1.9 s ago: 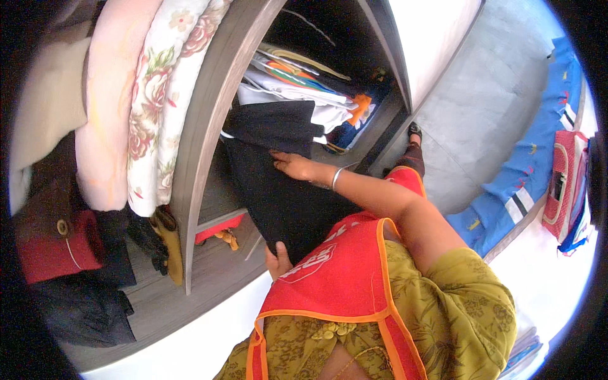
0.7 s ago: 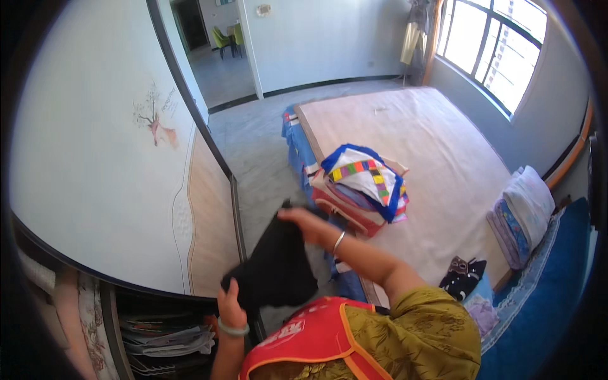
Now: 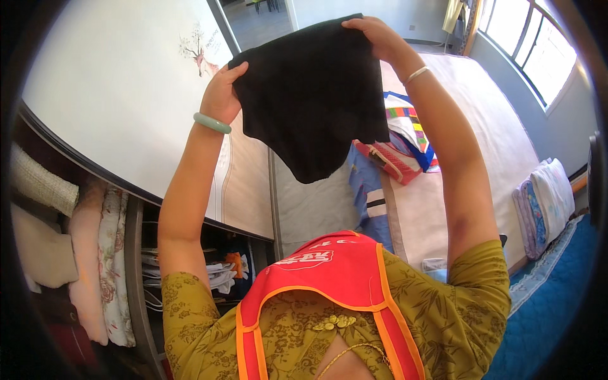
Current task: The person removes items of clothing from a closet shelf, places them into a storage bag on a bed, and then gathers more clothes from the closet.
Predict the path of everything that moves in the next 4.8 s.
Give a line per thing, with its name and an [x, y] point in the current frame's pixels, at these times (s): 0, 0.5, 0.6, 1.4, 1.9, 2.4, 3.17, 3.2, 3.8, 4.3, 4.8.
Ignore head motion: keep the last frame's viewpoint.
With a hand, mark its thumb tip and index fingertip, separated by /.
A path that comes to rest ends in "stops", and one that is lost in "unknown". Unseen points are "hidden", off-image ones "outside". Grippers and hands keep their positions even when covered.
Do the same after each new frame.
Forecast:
black trousers: [309, 95] [293, 109] [291, 113] [423, 156] [477, 179] [426, 222] stops
left hand: [243, 62]/[255, 57] [222, 71]/[234, 66] [224, 79]/[235, 75] [412, 100]/[415, 98] [437, 190]/[441, 185] [368, 242]/[370, 240] [294, 273]/[292, 270] [296, 272]/[293, 270] [225, 304]/[212, 300] [163, 255]/[148, 247] [151, 266]/[146, 264]
right hand: [344, 24]/[340, 30] [328, 28]/[326, 31] [326, 38]/[326, 39] [480, 112]/[477, 114] [495, 217]/[494, 211] [407, 275]/[409, 275] [391, 238]/[389, 236] [391, 236]/[389, 233] [343, 250]/[342, 247] [372, 260]/[370, 257] [351, 260]/[350, 258]

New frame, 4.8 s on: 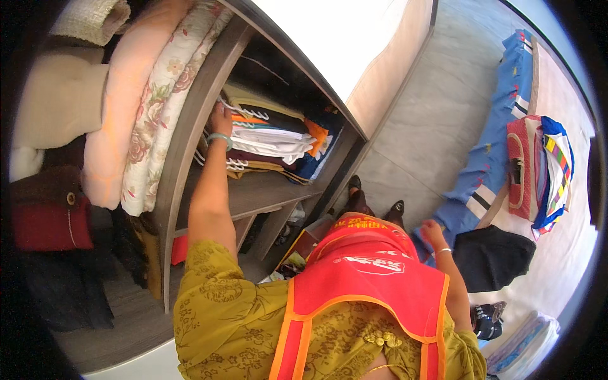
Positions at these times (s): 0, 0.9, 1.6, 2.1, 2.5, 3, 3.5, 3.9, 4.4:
mustard-yellow drawstring trousers: [257, 100] [257, 100] [255, 96] [265, 96] [264, 95] [269, 96] [266, 98] [266, 97] [257, 90]
left hand: [226, 107]/[220, 101] [233, 121]/[232, 104] [244, 107]/[243, 92] [242, 107]/[245, 87] [245, 107]/[244, 87] [248, 109]/[245, 90] [244, 106]/[244, 87] [245, 106]/[244, 88] [228, 101]/[224, 95]
right hand: [422, 226]/[422, 224] [260, 123]/[261, 118] [263, 115]/[267, 111] [266, 117]/[271, 109] [253, 112]/[259, 111] [258, 113]/[265, 108] [259, 119]/[261, 109] [246, 115]/[245, 106] [238, 102]/[241, 99]

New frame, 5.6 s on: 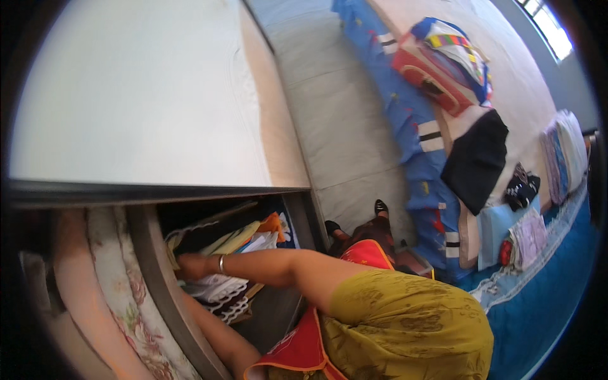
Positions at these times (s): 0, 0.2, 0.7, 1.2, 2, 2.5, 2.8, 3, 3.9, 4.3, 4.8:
mustard-yellow drawstring trousers: [228, 242] [224, 246] [267, 284] [334, 270] [546, 148] [548, 165] [541, 150] [546, 139] [534, 144] [576, 107] [496, 145]
left hand: [165, 254]/[159, 251] [173, 256]/[165, 252] [173, 254]/[162, 252] [177, 236]/[163, 235] [439, 147]/[438, 136] [528, 124]/[534, 117] [511, 78]/[528, 99] [534, 84]/[535, 84] [535, 72]/[537, 84] unknown
right hand: [178, 276]/[183, 270] [208, 288]/[201, 279] [334, 297]/[322, 299] [439, 275]/[433, 271] [581, 135]/[568, 118] [584, 148]/[577, 134] [576, 151]/[571, 142] [580, 143]/[574, 138] [576, 160]/[574, 152] unknown

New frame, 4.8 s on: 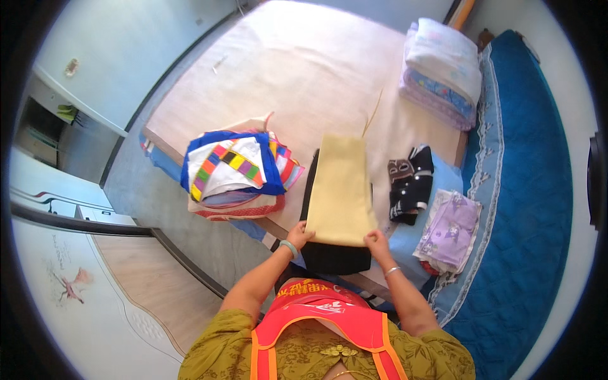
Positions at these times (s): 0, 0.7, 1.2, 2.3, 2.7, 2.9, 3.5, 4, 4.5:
mustard-yellow drawstring trousers: [340, 192] [343, 222] [341, 228] [347, 210] [347, 202] [347, 201] [346, 216] [357, 233] [297, 265]
left hand: [315, 231]/[313, 223] [309, 269]/[310, 266] [308, 282]/[311, 269] [335, 223]/[334, 231] [325, 215]/[324, 211] [324, 211]/[315, 203] [323, 221]/[317, 212] [318, 238]/[322, 237] [298, 248]/[313, 227]
right hand: [364, 238]/[368, 236] [355, 280]/[360, 278] [352, 290]/[351, 278] [371, 208]/[367, 208] [368, 183]/[369, 181] [353, 182]/[356, 172] [356, 211]/[361, 201] [365, 240]/[379, 229] [314, 298]/[323, 281]

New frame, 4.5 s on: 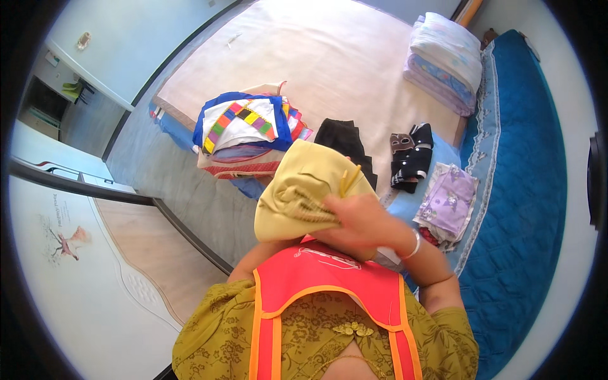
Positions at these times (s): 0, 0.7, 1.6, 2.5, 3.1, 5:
mustard-yellow drawstring trousers: [309, 192] [385, 206] [366, 259] [355, 252] [354, 245] [299, 198]
left hand: [307, 184]/[322, 168] [321, 192]/[309, 161] [356, 250]/[373, 254] [327, 264]/[351, 249] [310, 247]/[324, 247] [270, 141]/[277, 140]
right hand: [324, 227]/[332, 211] [387, 189]/[380, 176] [385, 257]/[368, 247] [358, 240]/[349, 243] [354, 234]/[347, 239] [311, 203]/[309, 200]

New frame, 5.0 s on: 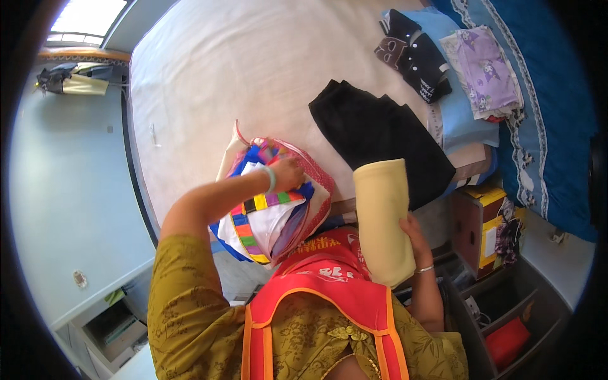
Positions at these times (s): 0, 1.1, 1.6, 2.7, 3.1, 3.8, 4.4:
mustard-yellow drawstring trousers: [384, 221] [323, 198] [265, 162] [278, 173] [278, 172] [286, 174] [280, 176]
white and blue garment with multicolored trim: [258, 209] [255, 214] [252, 222] [262, 227] stops
left hand: [293, 188]/[297, 179] [280, 181]/[277, 174] [273, 215]/[275, 202] [272, 183]/[279, 168] [267, 177]/[273, 163] unknown
right hand: [402, 220]/[390, 209] [329, 199]/[342, 183] [273, 178]/[275, 160] [304, 179]/[322, 165] [279, 184]/[280, 172] [320, 197]/[326, 191] [326, 181]/[329, 175]

